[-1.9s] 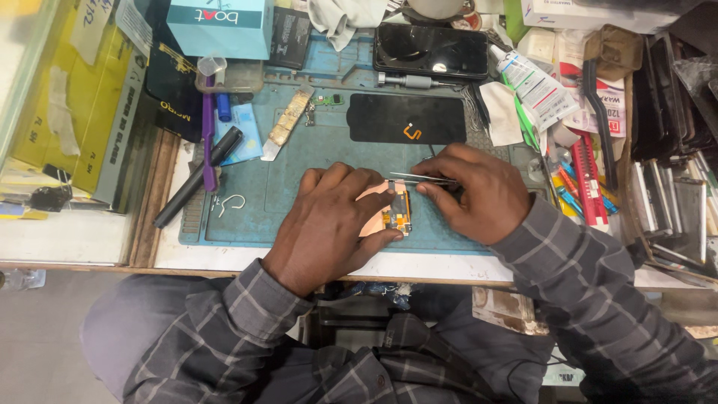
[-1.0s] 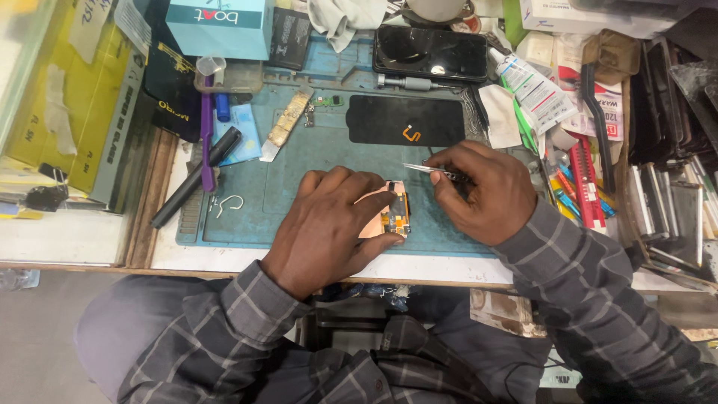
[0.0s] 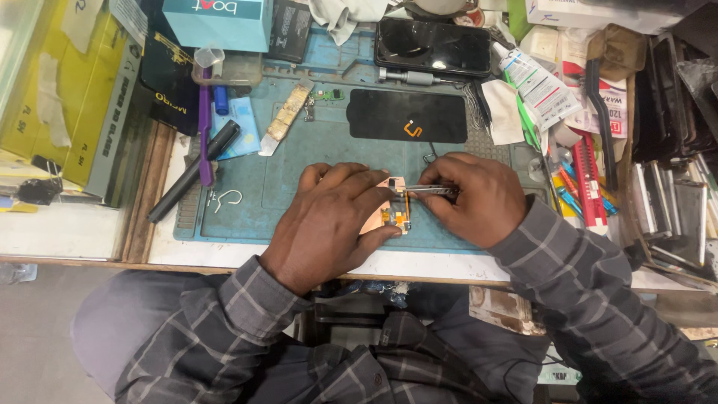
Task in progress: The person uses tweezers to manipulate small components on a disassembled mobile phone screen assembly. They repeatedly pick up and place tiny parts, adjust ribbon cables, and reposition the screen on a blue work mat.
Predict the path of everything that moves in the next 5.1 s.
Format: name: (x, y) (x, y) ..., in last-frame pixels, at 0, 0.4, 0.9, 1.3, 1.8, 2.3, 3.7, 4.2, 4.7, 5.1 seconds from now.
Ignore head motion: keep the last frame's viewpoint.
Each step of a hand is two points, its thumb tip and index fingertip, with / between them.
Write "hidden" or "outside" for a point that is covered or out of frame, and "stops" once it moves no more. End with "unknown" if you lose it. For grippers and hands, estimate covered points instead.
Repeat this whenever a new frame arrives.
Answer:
metal tweezers: (429, 189) (432, 164) (471, 144) (451, 167) (449, 168) (463, 182) (445, 194) (450, 182) (451, 182) (449, 188)
thin black adhesive strip: (433, 151) (433, 151) (433, 151) (433, 151) hidden hidden (406, 218) (407, 212) (405, 205) (402, 201)
left hand: (395, 235)/(388, 190) (398, 235)/(393, 189) (398, 239)/(395, 188) (399, 240)/(396, 190) (400, 242)/(397, 194) (398, 216)/(394, 180) (395, 217)/(388, 215) (387, 206)/(393, 202) (382, 204)/(381, 203) (382, 200)/(381, 200)
right hand: (420, 194)/(428, 182) (432, 174)/(428, 149) (470, 150)/(459, 130) (435, 178)/(441, 164) (429, 182)/(440, 161) (438, 191)/(429, 184) (421, 209)/(410, 214) (425, 198)/(417, 202) (427, 193)/(420, 193) (421, 207)/(419, 209)

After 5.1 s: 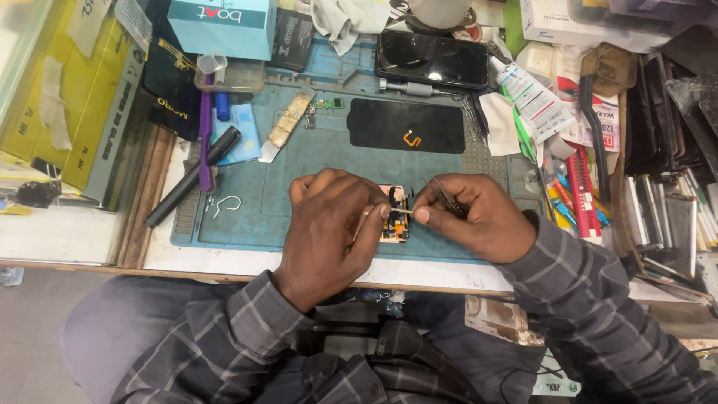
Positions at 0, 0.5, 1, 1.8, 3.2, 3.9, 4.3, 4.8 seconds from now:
metal tweezers: (449, 199) (453, 193) (456, 193) (461, 192) (450, 197) (455, 193) (479, 147) (479, 148)
thin black adhesive strip: (402, 211) (401, 204) (402, 202) (404, 199) (408, 206) (410, 204) (443, 152) (441, 153)
left hand: (383, 210)/(381, 210) (379, 207)/(386, 203) (384, 209)/(384, 209) (388, 210)/(388, 199) (390, 216)/(389, 214) (389, 214)/(387, 216) (388, 214)/(388, 212) (390, 220)/(388, 178)
right hand: (420, 217)/(418, 219) (424, 205)/(421, 210) (422, 209)/(417, 204) (423, 206)/(419, 200) (425, 210)/(420, 207) (427, 205)/(424, 201) (464, 151)/(462, 142) (471, 153)/(467, 138)

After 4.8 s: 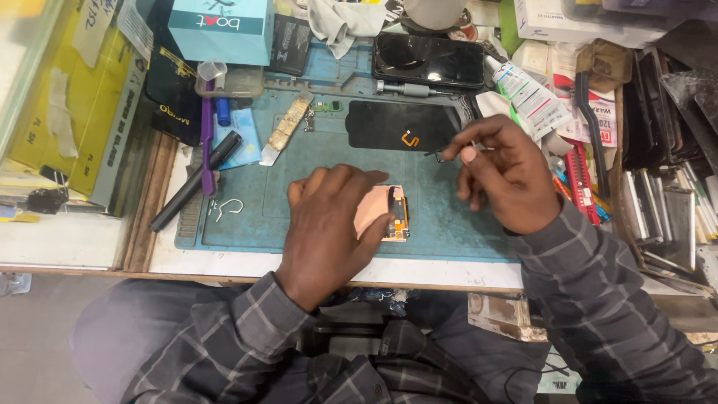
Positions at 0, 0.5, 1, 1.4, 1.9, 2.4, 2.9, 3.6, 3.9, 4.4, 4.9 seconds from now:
metal tweezers: (476, 146) (481, 193) (466, 217) (471, 219) (466, 222) (471, 218) (466, 225) (463, 225) (461, 225) (464, 226) (470, 225)
copper-backed phone screen assembly: (374, 212) (375, 214) (367, 199) stops
left hand: (388, 220)/(385, 178) (392, 251)/(388, 194) (385, 231)/(380, 181) (384, 230)/(377, 180) (385, 230)/(378, 180) (383, 228)/(378, 182) (376, 226)/(377, 181) stops
right hand: (468, 151)/(463, 136) (445, 183)/(440, 155) (422, 219)/(417, 201) (424, 226)/(422, 213) (421, 230)/(417, 216) (424, 227)/(422, 215) (420, 234)/(416, 222) (420, 235)/(411, 221) (418, 235)/(408, 221) (418, 235)/(412, 221) (423, 234)/(419, 222)

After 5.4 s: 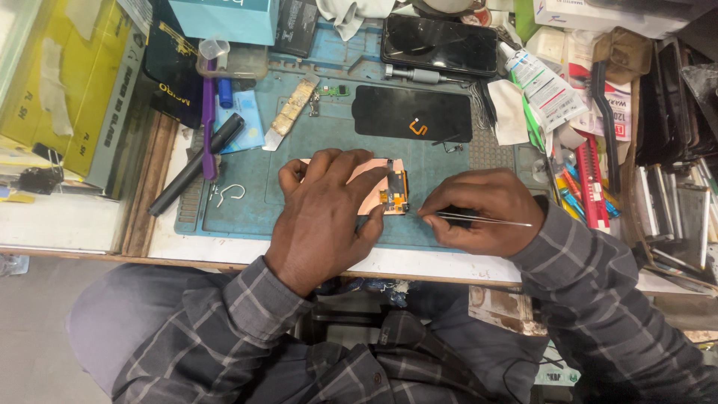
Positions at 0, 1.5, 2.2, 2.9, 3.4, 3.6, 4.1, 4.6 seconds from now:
metal tweezers: (479, 219) (479, 213) (472, 205) (472, 188) (468, 194) (470, 193) (465, 200) (464, 201)
right hand: (429, 227)/(429, 214) (432, 215)/(431, 203) (430, 207)/(427, 190) (431, 188)/(430, 170) (428, 193)/(426, 180) (430, 191)/(428, 177) (428, 196)/(424, 180) (424, 200)/(420, 179)

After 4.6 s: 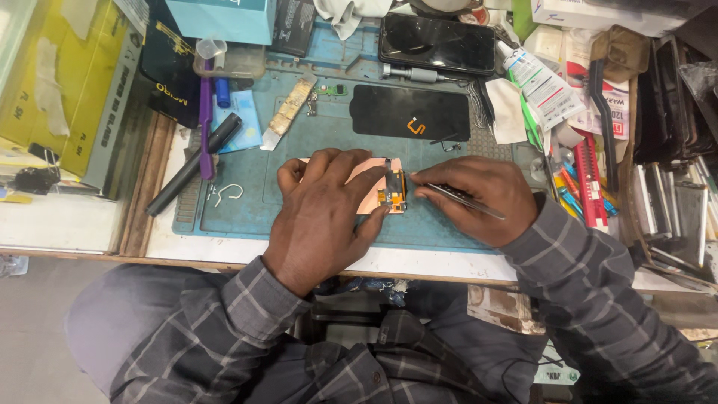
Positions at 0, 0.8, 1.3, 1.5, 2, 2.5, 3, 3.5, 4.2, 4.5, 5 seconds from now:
metal tweezers: (462, 200) (462, 211) (453, 208) hidden hidden hidden hidden hidden outside outside outside
copper-backed phone screen assembly: (369, 186) (377, 183) (376, 180) (378, 186) (389, 184) stops
cracked black phone screen: (705, 92) (705, 92) (705, 92) (705, 92) (705, 92) (705, 92) (705, 92) (705, 92) (711, 97) outside outside
left hand: (381, 211)/(381, 168) (381, 210)/(384, 164) (382, 205)/(383, 165) (381, 207)/(383, 166) (393, 209)/(396, 169) stops
right hand: (422, 199)/(418, 178) (421, 211)/(410, 194) (427, 206)/(415, 185) (553, 143)/(550, 111) outside unknown

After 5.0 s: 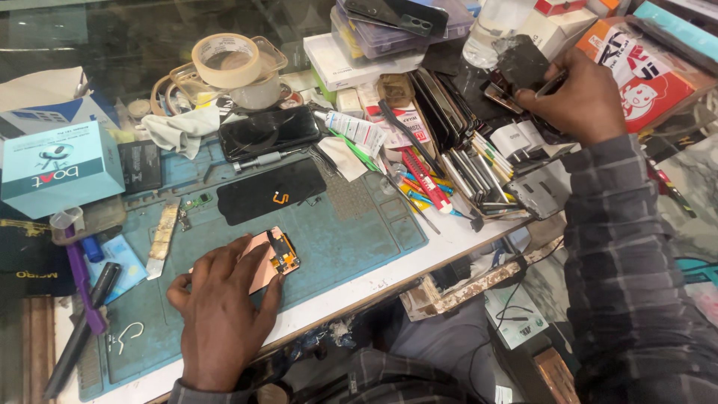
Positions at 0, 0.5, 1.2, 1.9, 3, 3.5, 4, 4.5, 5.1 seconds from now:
metal tweezers: (550, 85) (579, 78) (561, 91) (573, 91) stops
cracked black phone screen: (523, 67) (522, 109) stops
dark smartphone with blue display: (560, 91) (560, 91) (538, 83) (545, 82) (548, 77) (548, 78) (548, 79) (549, 79) (537, 92)
right hand: (521, 102)/(553, 86) (555, 90)/(575, 85) (542, 101)/(579, 89) (543, 107)/(587, 87) (551, 110)/(592, 87) (551, 111)/(593, 90) stops

